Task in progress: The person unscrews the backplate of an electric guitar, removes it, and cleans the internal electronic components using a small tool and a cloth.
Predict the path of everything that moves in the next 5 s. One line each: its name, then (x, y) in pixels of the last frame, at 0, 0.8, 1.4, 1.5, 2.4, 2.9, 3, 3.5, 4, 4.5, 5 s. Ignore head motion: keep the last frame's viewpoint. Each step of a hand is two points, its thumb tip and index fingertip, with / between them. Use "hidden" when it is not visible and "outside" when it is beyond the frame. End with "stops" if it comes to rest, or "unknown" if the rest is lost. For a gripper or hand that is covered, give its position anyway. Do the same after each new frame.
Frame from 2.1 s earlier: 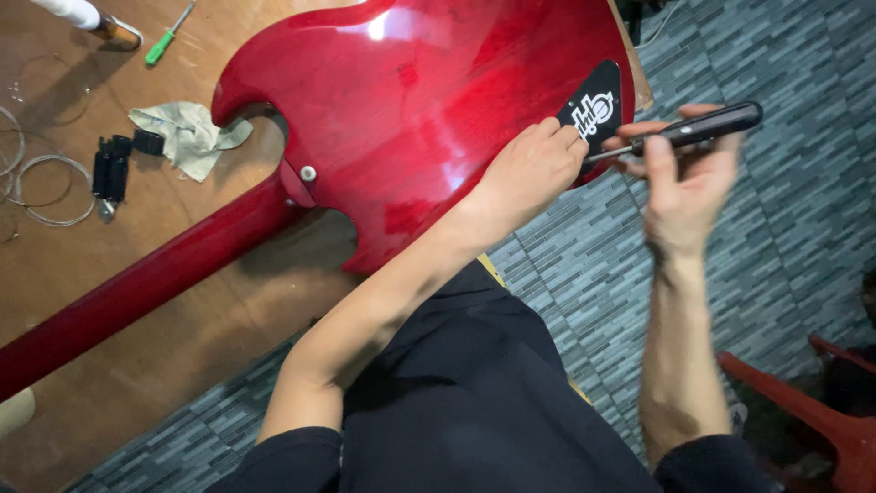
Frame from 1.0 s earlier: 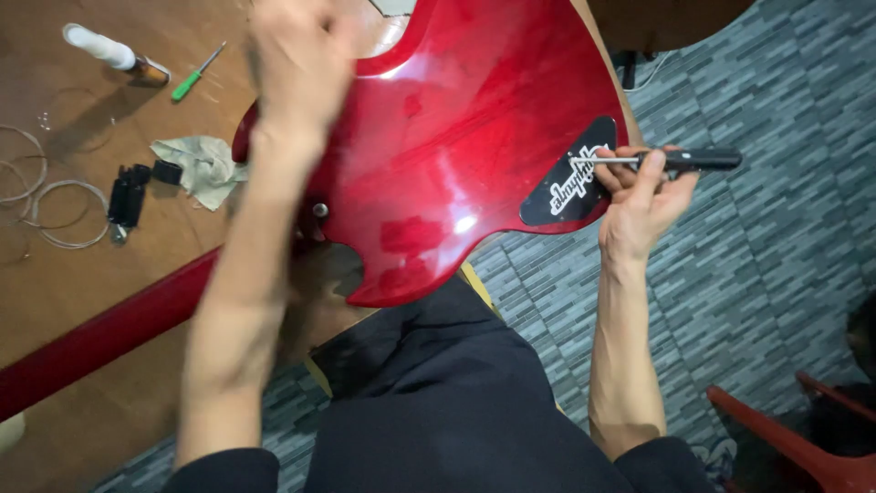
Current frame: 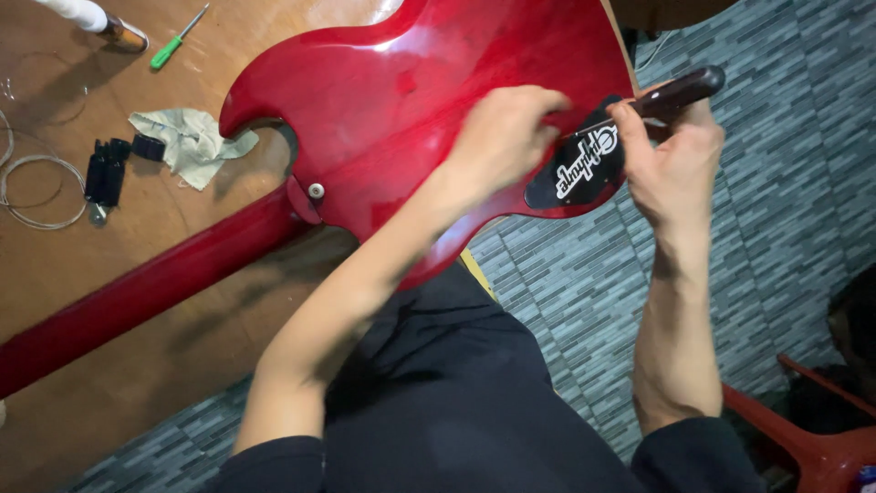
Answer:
black-handled screwdriver: (649, 104) (645, 111) hidden hidden (592, 135) (609, 125) (592, 131) (626, 108) (628, 108) (648, 114) (643, 117)
left hand: (545, 130)/(564, 108) (605, 134)/(612, 131) (603, 136)/(599, 134) (602, 136)/(603, 136) (582, 206)/(594, 176) (580, 202)/(594, 174) (577, 205)/(593, 175) (577, 202)/(595, 176) (578, 143)/(624, 128) (602, 135)/(621, 127) (600, 143)/(615, 132)
right hand: (621, 105)/(638, 98) (622, 108)/(674, 117) (620, 119)/(668, 149) (621, 121)/(659, 149) (644, 149)/(652, 156) (625, 127)/(655, 147) (627, 147)/(645, 150) (611, 106)/(633, 107) (604, 61)/(657, 74) (640, 111)/(666, 97) (622, 130)/(652, 95)

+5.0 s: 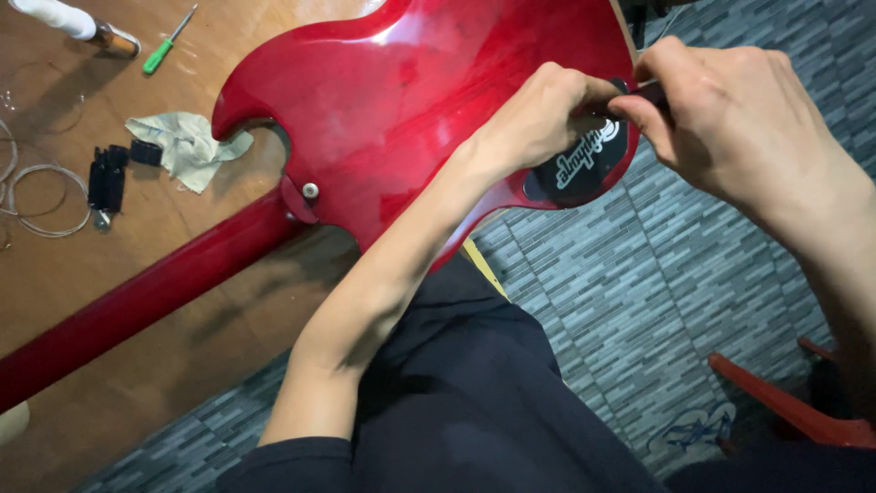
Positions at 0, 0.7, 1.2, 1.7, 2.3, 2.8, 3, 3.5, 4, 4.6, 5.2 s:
black-handled screwdriver: (643, 96) (653, 102) (652, 94) (685, 72) outside outside outside outside stops
black Epiphone guitar backplate: (582, 156) (582, 156) (582, 156) (582, 156) (582, 156) (582, 156) (582, 156) (582, 156) (598, 145) (608, 129) (592, 96)
left hand: (601, 126)/(616, 113) (609, 123)/(612, 117) (599, 125)/(593, 112) (587, 104)/(584, 102) (354, 31)/(370, 28) outside outside (537, 213)/(529, 129) (518, 203)/(529, 159) (540, 178)/(552, 165) (539, 157)/(551, 145)
right hand: (622, 110)/(653, 73) (607, 126)/(670, 76) (596, 110)/(657, 80) (644, 46)/outside outside outside outside (575, 148)/(608, 95) (530, 200)/(561, 157) (591, 143)/(619, 115) (596, 55)/(617, 44)

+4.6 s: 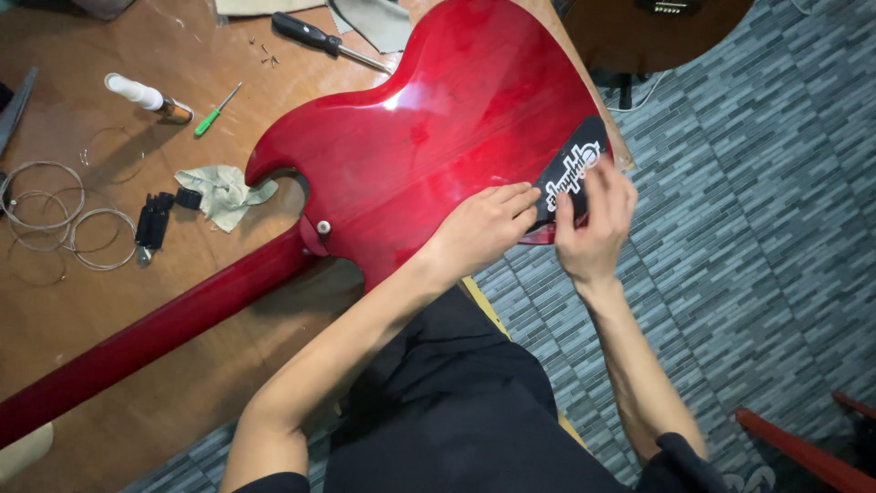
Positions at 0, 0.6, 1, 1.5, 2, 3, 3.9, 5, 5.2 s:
black Epiphone guitar backplate: (571, 173) (555, 148) (468, 225) (422, 295) (402, 330) (440, 301) (428, 334) outside (225, 0)
left hand: (526, 219)/(536, 207) (522, 200)/(531, 189) (450, 217)/(442, 207) (355, 268)/(399, 268) (394, 325)/(442, 254) (448, 361)/(411, 281) (401, 295)/(398, 251) (239, 23)/(237, 2) (231, 74)/(235, 53)
right hand: (564, 187)/(588, 163) (567, 116)/(586, 106) (501, 216)/(517, 201) (498, 274)/(485, 257) (482, 280)/(487, 261) (497, 295)/(484, 281) (452, 306)/(477, 299) (517, 259)/(506, 255) (513, 253)/(503, 246)

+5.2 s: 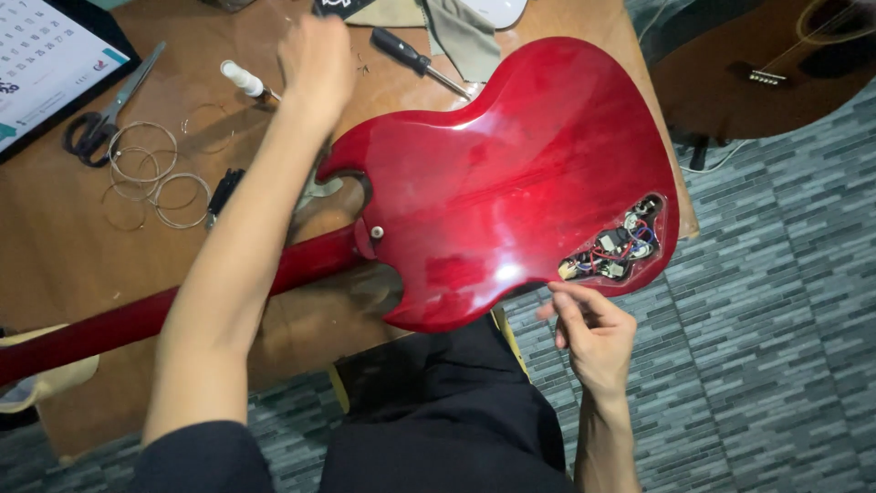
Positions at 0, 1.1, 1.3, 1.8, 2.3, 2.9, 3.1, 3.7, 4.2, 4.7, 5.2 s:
small green screwdriver: hidden (590, 271) (693, 258) (683, 231) (679, 210) (686, 197) (685, 198) (674, 202) (669, 198) (656, 216) (702, 213)
left hand: (327, 73)/(335, 55) (577, 271)/(569, 266) (620, 278)/(611, 264) (602, 286)/(603, 268) (600, 286)/(603, 268) (599, 288)/(602, 267) (596, 288)/(599, 268) (577, 272)/(577, 256) stops
right hand: (559, 293)/(549, 284) (588, 293)/(591, 279) (678, 255)/(672, 250) (675, 236)/(676, 230) (679, 227)/(678, 219) (692, 216)/(688, 207) (691, 215)/(688, 205) (675, 218)/(670, 207) (670, 221)/(664, 212) (648, 221)/(650, 213) (690, 219)/(694, 213)

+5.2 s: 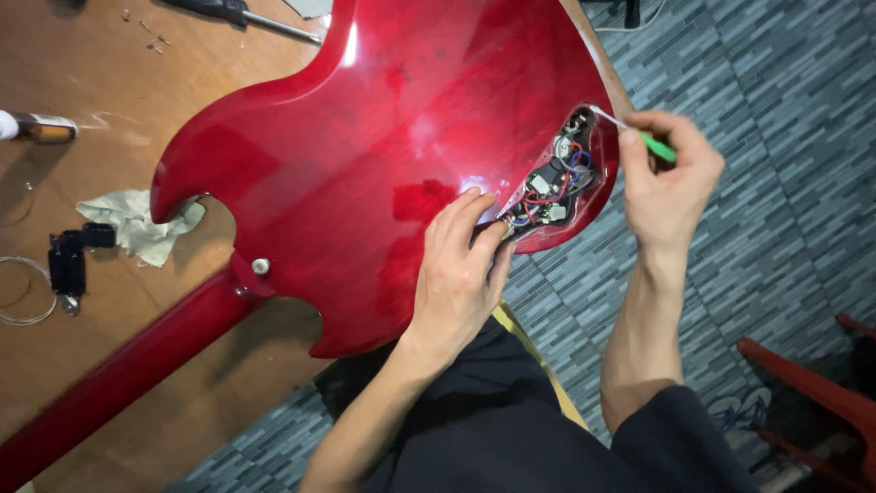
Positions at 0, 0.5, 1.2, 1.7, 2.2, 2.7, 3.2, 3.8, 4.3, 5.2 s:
small green screwdriver: (639, 134) (638, 102) (625, 85) (622, 83) (605, 100) (569, 149) (594, 131) (585, 133) (569, 149) (532, 204)
left hand: (510, 240)/(502, 225) (509, 238)/(501, 222) (509, 237)/(501, 223) (510, 240)/(503, 223) (513, 240)/(508, 225) (479, 252)/(475, 239) (475, 244)/(469, 231) stops
right hand: (628, 130)/(631, 121) (625, 99)/(654, 91) (618, 82)/(655, 41) (613, 83)/(648, 32) (598, 98)/(628, 40) (562, 147)/(587, 97) (578, 131)/(607, 97) (572, 133)/(601, 90) (558, 148)/(587, 99) (520, 210)/(531, 180)

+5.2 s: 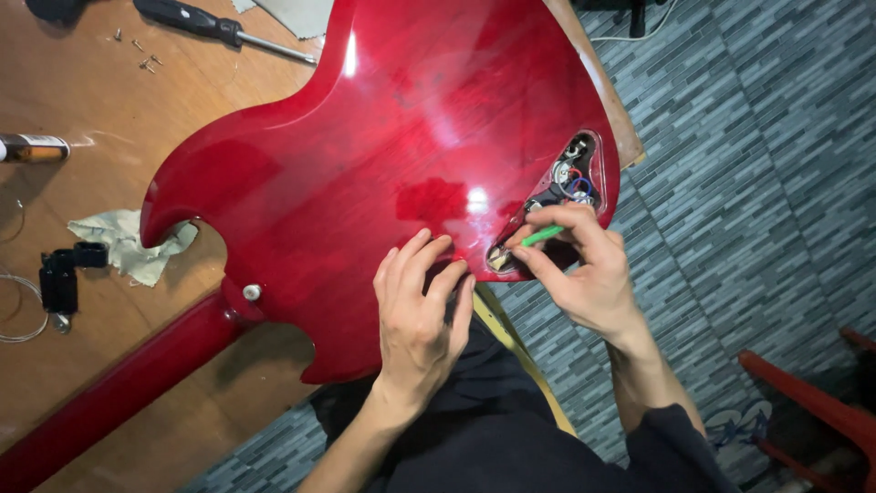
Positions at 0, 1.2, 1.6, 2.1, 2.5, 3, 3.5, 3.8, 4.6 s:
small green screwdriver: (528, 240) (541, 278) (550, 264) (565, 251) (592, 252) (571, 252) (549, 265) (542, 274) (580, 272)
left hand: (473, 276)/(465, 264) (474, 272)/(465, 260) (474, 271)/(465, 259) (473, 268)/(464, 256) (474, 269)/(465, 257) (474, 269)/(465, 257) (485, 274)/(484, 254) (482, 273)/(480, 258) (511, 304)/(528, 287)
right hand: (516, 245)/(528, 216) (526, 276)/(547, 278) (546, 262)/(558, 250) (552, 257)/(574, 231) (569, 256)/(592, 233) (556, 257)/(576, 235) (535, 263)/(556, 250) (533, 270)/(548, 265) (574, 265)/(601, 271)

